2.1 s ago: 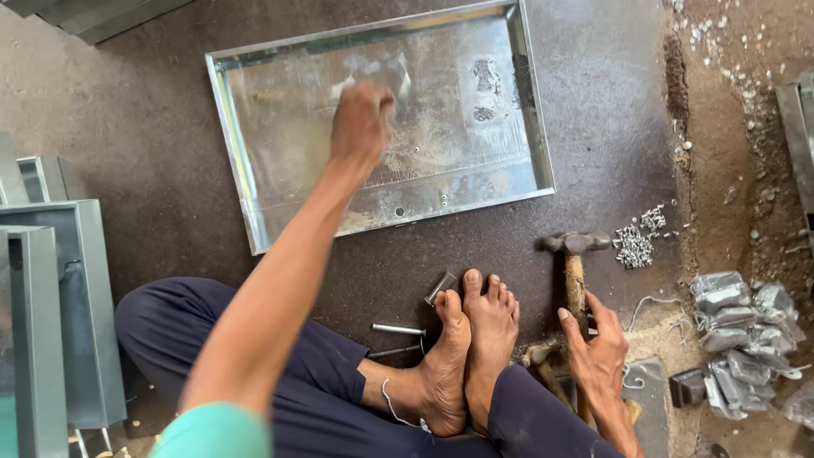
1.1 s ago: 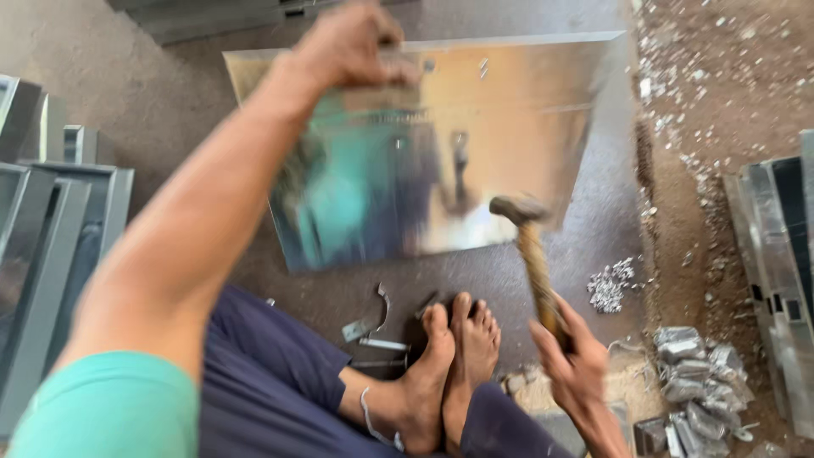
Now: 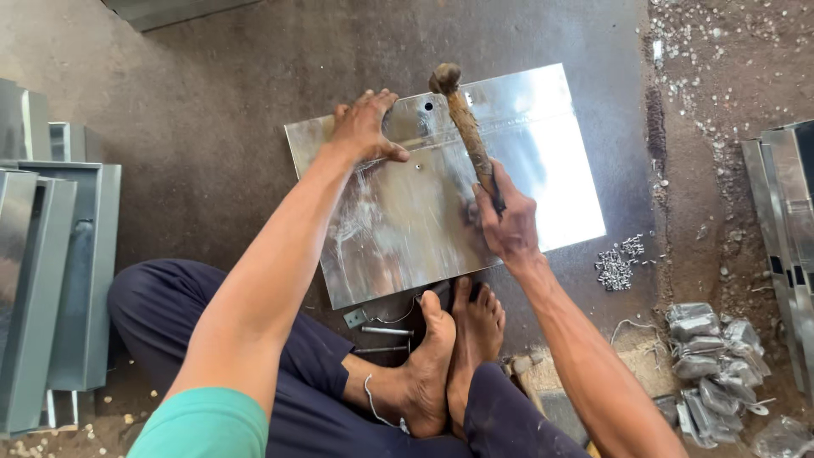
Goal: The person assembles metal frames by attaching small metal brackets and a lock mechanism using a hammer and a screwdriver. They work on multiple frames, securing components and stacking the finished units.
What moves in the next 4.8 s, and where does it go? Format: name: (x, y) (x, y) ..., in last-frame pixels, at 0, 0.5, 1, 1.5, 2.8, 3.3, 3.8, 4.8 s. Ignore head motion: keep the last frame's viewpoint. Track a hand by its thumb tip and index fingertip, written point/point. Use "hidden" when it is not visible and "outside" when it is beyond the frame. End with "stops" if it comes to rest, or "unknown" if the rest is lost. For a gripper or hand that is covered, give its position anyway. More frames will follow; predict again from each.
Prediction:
shiny sheet-metal door panel: (445, 184) (447, 174) (378, 116) (358, 157) stops
ball-peen hammer with wooden handle: (471, 137) (520, 234) (582, 328) stops
small grey metal lock: hidden hidden hidden (725, 355) (501, 326) (507, 314) (526, 331) (451, 454)
small clear plastic bag: hidden hidden hidden (702, 351) (482, 326) (498, 317) (526, 335) (722, 337)
left hand: (404, 161)/(391, 92) (436, 120)/(407, 105) (389, 228)/(380, 212) (555, 304)/(556, 291) (490, 331)/(487, 326) (459, 297)/(462, 291) (507, 351)/(514, 325) outside/(467, 430)
right hand: (478, 191)/(487, 163) (526, 283)/(547, 258) (649, 361)/(652, 350) (700, 360)/(728, 350) (551, 330)/(538, 317) (543, 329)/(542, 314) (549, 335)/(547, 323) (520, 423)/(545, 439)

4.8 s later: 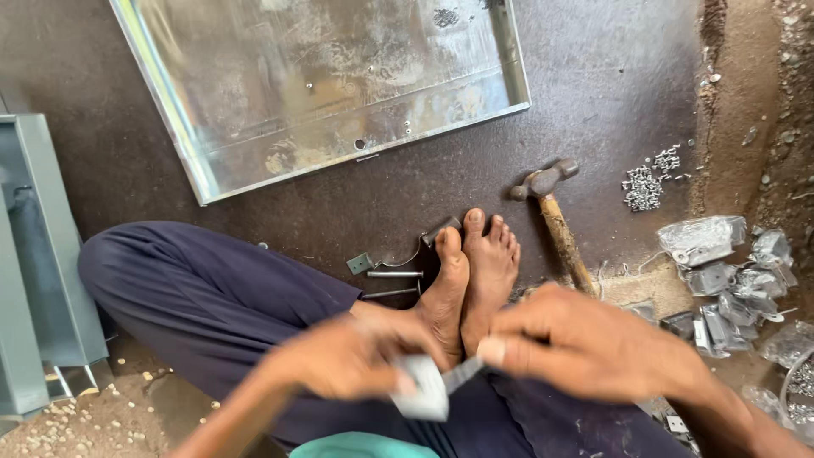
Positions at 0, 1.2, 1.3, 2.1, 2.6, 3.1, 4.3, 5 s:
small grey metal lock: (421, 387) (473, 231) (490, 227) (498, 244) (503, 235) (522, 243) (372, 145) (372, 148)
silver key: hidden hidden (657, 238) (629, 244) (626, 237) (537, 254) hidden (622, 207)
left hand: (416, 398)/(439, 363) (481, 277)/(476, 217) (499, 267)/(492, 208) (508, 277)/(501, 225) (507, 272)/(507, 210) (524, 278)/(529, 233) (382, 177)/(367, 130) (379, 179)/(369, 130)
right hand: (493, 358)/(520, 369) (654, 235)/(680, 182) (662, 255)/(699, 200) (631, 250)/(639, 244) (646, 252)/(645, 236) (573, 263)/(555, 261) (572, 204)/(580, 195) (441, 158)/(437, 131)

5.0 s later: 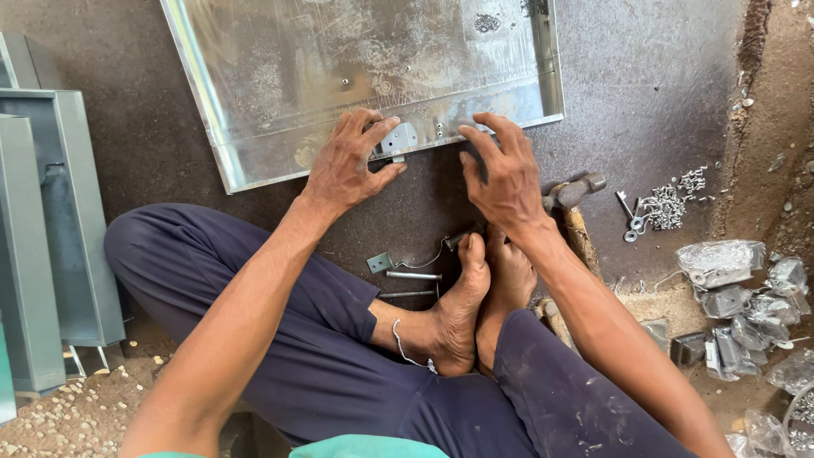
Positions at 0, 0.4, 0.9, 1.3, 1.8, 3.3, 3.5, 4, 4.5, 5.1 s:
shiny sheet-metal door panel: (369, 57) (365, 57) (336, 8) outside (383, 60) (412, 90) (403, 90) (399, 81) (387, 85) (387, 85)
ball-peen hammer with wooden handle: (579, 239) (579, 239) (579, 239) (579, 239) (579, 239) (579, 239) (579, 239) (579, 239) (545, 200) (521, 192)
small grey metal lock: (396, 140) (394, 143) (418, 148) (440, 152) (468, 157) (449, 137) (441, 132) (428, 135) (421, 155) (415, 147)
left hand: (399, 172)/(395, 121) (399, 178)/(395, 125) (362, 83)/(335, 7) (332, 33)/outside (426, 179)/(421, 129) (433, 156)/(435, 103) (433, 153)/(434, 104) (438, 161)/(431, 107) (430, 129)/(423, 124) (426, 128)/(420, 126)
right hand: (467, 156)/(466, 129) (464, 159)/(463, 131) (558, 103)/(556, 73) (548, 151)/(526, 145) (679, 198)/(689, 185) (569, 107)/(573, 110) (569, 109)/(572, 111) (586, 273)/(628, 254) (563, 269)/(563, 261) (526, 242)/(529, 247)

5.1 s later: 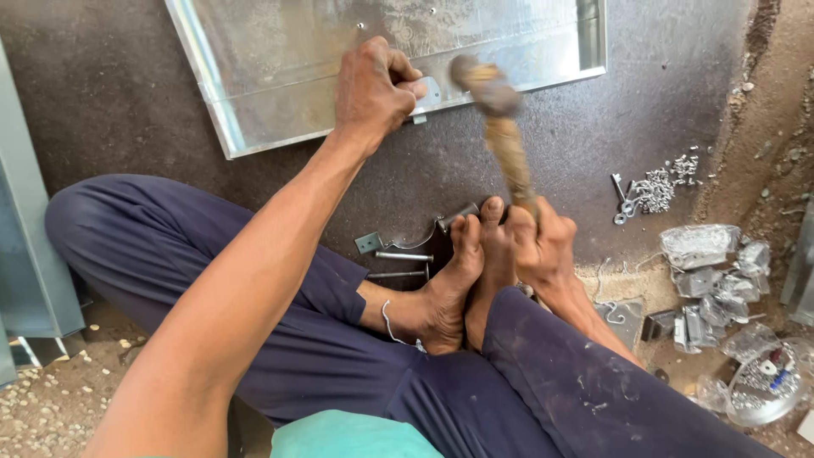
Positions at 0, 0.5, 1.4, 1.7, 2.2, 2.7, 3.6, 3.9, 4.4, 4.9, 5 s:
shiny sheet-metal door panel: (388, 38) (388, 38) (388, 38) (388, 38) (388, 38) (388, 38) (388, 38) (388, 38) (388, 38) (407, 25) (403, 30)
ball-peen hammer with wooden handle: (511, 159) (498, 156) (508, 153) (598, 199) (574, 234) (576, 220) (565, 185) (622, 256) (590, 240) stops
small grey metal lock: (425, 95) (433, 98) (449, 106) (460, 104) (460, 104) (460, 104) (460, 104) (460, 104) (449, 117) (427, 27) (424, 43)
short dark steel punch: (457, 218) (457, 218) (457, 218) (457, 218) (442, 84) (447, 89) (458, 93) (436, 144) (433, 226) stops
left hand: (420, 85)/(414, 83) (423, 83)/(414, 80) (427, 83)/(415, 81) (460, 162)/(451, 138) (447, 104)/(453, 67) (447, 94)/(464, 71) (451, 96)/(460, 78) (429, 157)/(436, 136) (412, 149)/(412, 95) (384, 94)/(377, 26) (387, 101)/(383, 19)
right hand: (517, 208)/(516, 214) (517, 209)/(517, 221) (517, 204)/(511, 209) (575, 243)/(567, 264) (556, 271)/(553, 294) (563, 258)/(559, 291) (563, 234)/(558, 231) (572, 287)/(587, 290) (649, 187)/(659, 187) (406, 117)/(410, 91) (410, 123)/(427, 89)

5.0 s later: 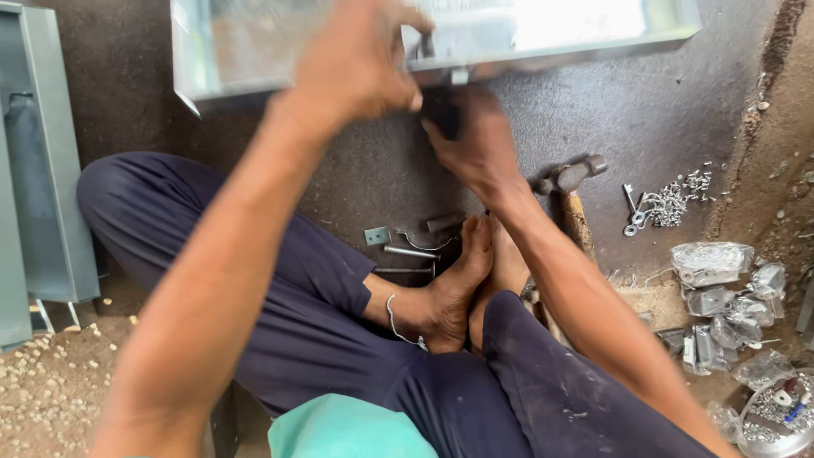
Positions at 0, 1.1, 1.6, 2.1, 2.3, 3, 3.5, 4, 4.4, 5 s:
shiny sheet-metal door panel: (432, 32) (457, 43) (451, 38) (451, 38) (451, 38) (451, 38) (451, 38) (451, 38) outside outside
ball-peen hammer with wooden handle: (576, 223) (576, 223) (598, 244) (565, 173) (548, 177) (520, 180) (534, 189) (586, 233) (741, 289) (741, 289)
small grey metal lock: (452, 45) (468, 100) (468, 100) (468, 100) (468, 100) (468, 100) (468, 100) (468, 100) (493, 86) outside
silver key: (633, 204) (633, 204) (633, 204) (633, 204) (633, 204) (633, 204) (633, 204) (633, 204) (662, 209) outside
short dark steel punch: (445, 223) (445, 223) (442, 141) (430, 79) (434, 83) (443, 91) (445, 98) (436, 87) (623, 187) (623, 187)
left hand: (412, 101)/(412, 21) (434, 128)/(441, 82) (447, 173)/(456, 140) (426, 88)/(434, 76) (425, 88)/(429, 77) (418, 95)/(429, 81) (432, 92)/(447, 68) (422, 102)/(434, 86) (463, 147)/(457, 93) outside
right hand: (434, 123)/(452, 91) (566, 95)/(581, 96) (593, 277)/(611, 266) (562, 232)/(550, 236) (539, 219)/(535, 228) (530, 217)/(530, 230) (547, 217)/(534, 223) (551, 253)/(551, 246) (656, 230)/(669, 218) outside

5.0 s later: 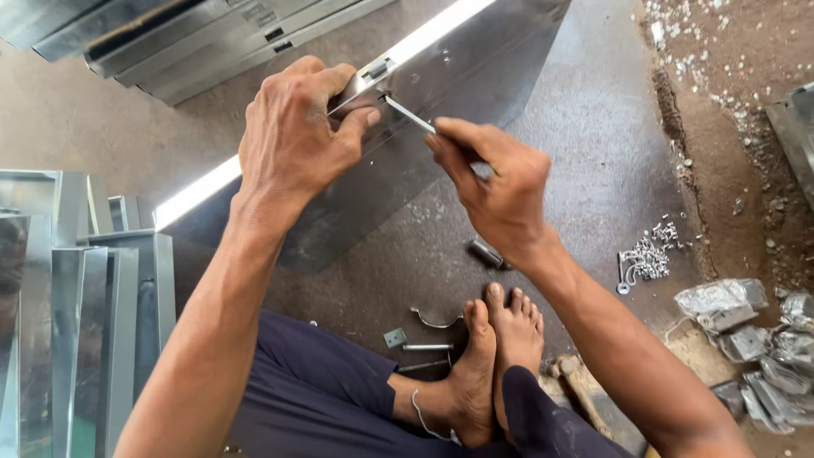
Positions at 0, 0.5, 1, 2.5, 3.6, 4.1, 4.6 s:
shiny sheet-metal door panel: (394, 140) (380, 124) (370, 126) (349, 123) (384, 174) (387, 183) (398, 220)
ball-peen hammer with wooden handle: (527, 279) (527, 279) (527, 279) (527, 279) (528, 271) (553, 335) hidden
silver key: (413, 117) (403, 120) (402, 130) hidden hidden hidden hidden
left hand: (369, 118)/(350, 85) (370, 127)/(355, 98) (369, 128)/(353, 105) (372, 123)/(347, 89) (449, 229)/(446, 187) (341, 257)/(297, 229) (398, 351)/(389, 337)
right hand: (443, 146)/(449, 128) (413, 156)/(411, 134) (409, 161)/(410, 148) (452, 258)/(452, 222) (549, 304)/(560, 284) (510, 215)/(536, 194) (533, 295)/(556, 278)

